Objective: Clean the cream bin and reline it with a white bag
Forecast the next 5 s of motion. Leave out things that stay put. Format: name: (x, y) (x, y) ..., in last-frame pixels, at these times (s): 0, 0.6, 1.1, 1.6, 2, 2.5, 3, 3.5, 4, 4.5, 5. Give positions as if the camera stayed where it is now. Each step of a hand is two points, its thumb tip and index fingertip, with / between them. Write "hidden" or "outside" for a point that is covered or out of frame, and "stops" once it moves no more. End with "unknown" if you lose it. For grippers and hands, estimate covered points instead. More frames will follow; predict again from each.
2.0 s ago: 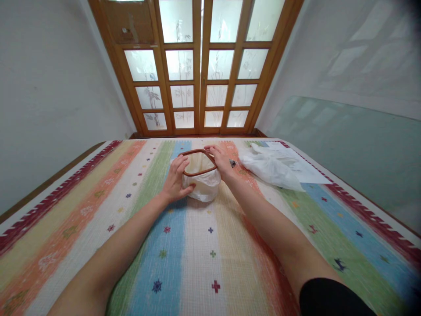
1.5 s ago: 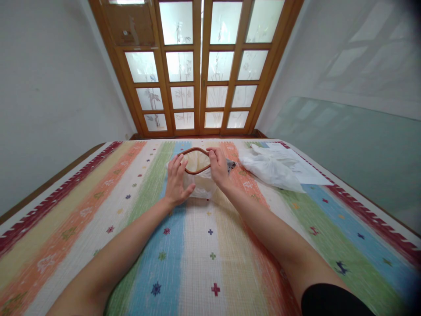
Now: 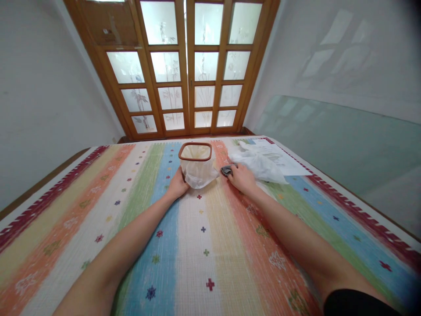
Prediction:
cream plastic bin: (197, 167) (211, 160) (215, 157) (215, 152) (214, 150) (217, 150) (222, 149) stops
brown bin rim ring: (195, 152) (211, 145) (216, 143) (215, 139) (214, 139) (217, 138) (223, 137) stops
small white plastic bag: (199, 173) (208, 159) (212, 157) (211, 152) (212, 153) (217, 152) (221, 151) stops
grey cloth: (226, 170) (236, 177) stops
left hand: (194, 181)/(188, 166) (204, 177)/(198, 160) (207, 176)/(205, 169) (197, 173)/(196, 163) (186, 181)/(188, 175) (183, 185)/(186, 182) (182, 185)/(185, 182) (182, 188)/(183, 179) (185, 192)/(183, 178) stops
right hand: (231, 173)/(230, 169) (217, 163)/(222, 153) (218, 168)/(217, 169) (207, 170)/(206, 166) (190, 166)/(187, 160) (193, 159)/(194, 152) (196, 168)/(194, 165) (193, 189)/(191, 179) (191, 191)/(189, 180) stops

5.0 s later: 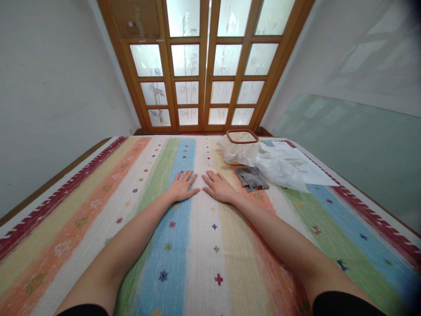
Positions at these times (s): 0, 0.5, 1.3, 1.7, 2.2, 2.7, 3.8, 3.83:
left hand: (199, 189)/(197, 175) (199, 188)/(197, 175) (198, 191)/(198, 177) (198, 191)/(198, 178) (198, 191)/(198, 178) (199, 192)/(199, 178) (196, 183)/(198, 184) (196, 183)/(197, 184)

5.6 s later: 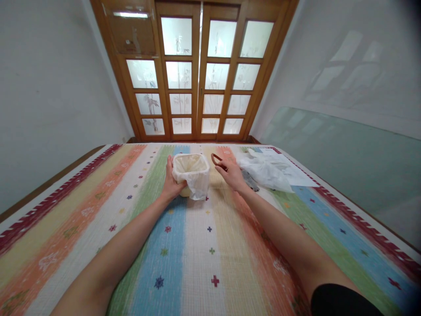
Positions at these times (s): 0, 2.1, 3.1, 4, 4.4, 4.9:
cream plastic bin: (190, 175) (210, 170) stops
brown bin rim ring: (218, 162) (212, 180) (215, 173) (148, 203) (162, 183) (185, 191)
small white plastic bag: (196, 179) (192, 146) (162, 185) (159, 182) (157, 181) (148, 178)
left hand: (191, 181)/(172, 157) (193, 151)/(188, 136) (160, 193)/(159, 180) unknown
right hand: (216, 167)/(217, 169) (189, 141)/(184, 135) (218, 179)/(217, 180) (157, 217)/(156, 216) (163, 198)/(163, 198) (201, 199)/(196, 198)

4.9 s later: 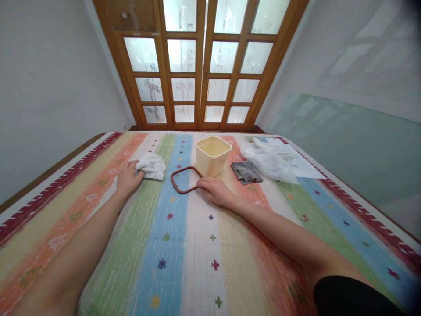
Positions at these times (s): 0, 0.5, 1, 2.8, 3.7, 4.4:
small white plastic bag: (150, 167) (155, 168) (140, 167) stops
large white plastic bag: (270, 163) (270, 163) (270, 163) (246, 121) (215, 132) (208, 132)
grey cloth: (247, 172) (238, 170) (170, 175) (122, 167) stops
left hand: (142, 171)/(139, 162) (155, 168)/(155, 161) (161, 174)/(166, 162) (213, 146)/(208, 129) (209, 138)/(205, 134) (211, 147)/(212, 140)
right hand: (203, 188)/(198, 187) (240, 178)/(238, 174) (191, 186)/(186, 174) (258, 106)/(265, 106) (238, 128)/(240, 130) (221, 136)/(219, 135)

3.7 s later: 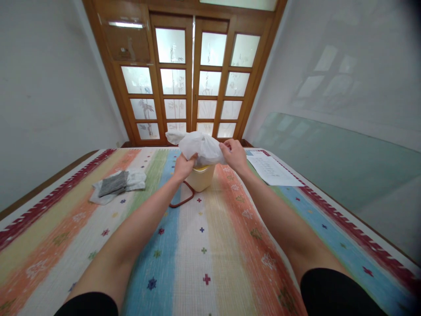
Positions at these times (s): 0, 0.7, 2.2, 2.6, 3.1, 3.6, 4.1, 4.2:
large white plastic bag: (201, 148) (196, 148) (199, 155) (205, 155) (205, 152) (205, 154) (202, 151) (202, 149)
left hand: (197, 153)/(193, 150) (199, 161)/(200, 155) (183, 149)/(188, 147) (199, 157)/(202, 156) (183, 145)/(183, 146) (190, 152)/(197, 144) (183, 141)/(187, 143) (171, 140)/(178, 143)
right hand: (221, 144)/(223, 145) (207, 151)/(205, 150) (207, 154)/(203, 151) (209, 156)/(209, 155) (223, 142)/(224, 144) (217, 144)/(213, 142) (215, 140)/(215, 145) (227, 133)/(225, 140)

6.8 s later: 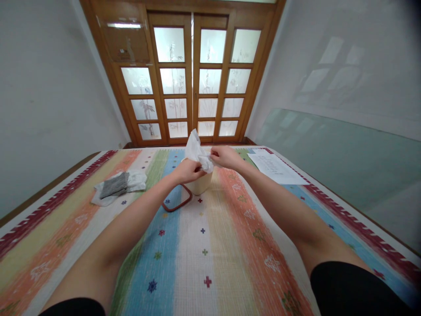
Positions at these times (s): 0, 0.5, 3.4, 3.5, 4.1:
large white plastic bag: (198, 154) (202, 160) (205, 157) (207, 157) (204, 165)
left hand: (205, 172)/(201, 174) (201, 155)/(197, 165) (202, 150)/(204, 149) (200, 151)/(202, 151) (212, 166)/(205, 173)

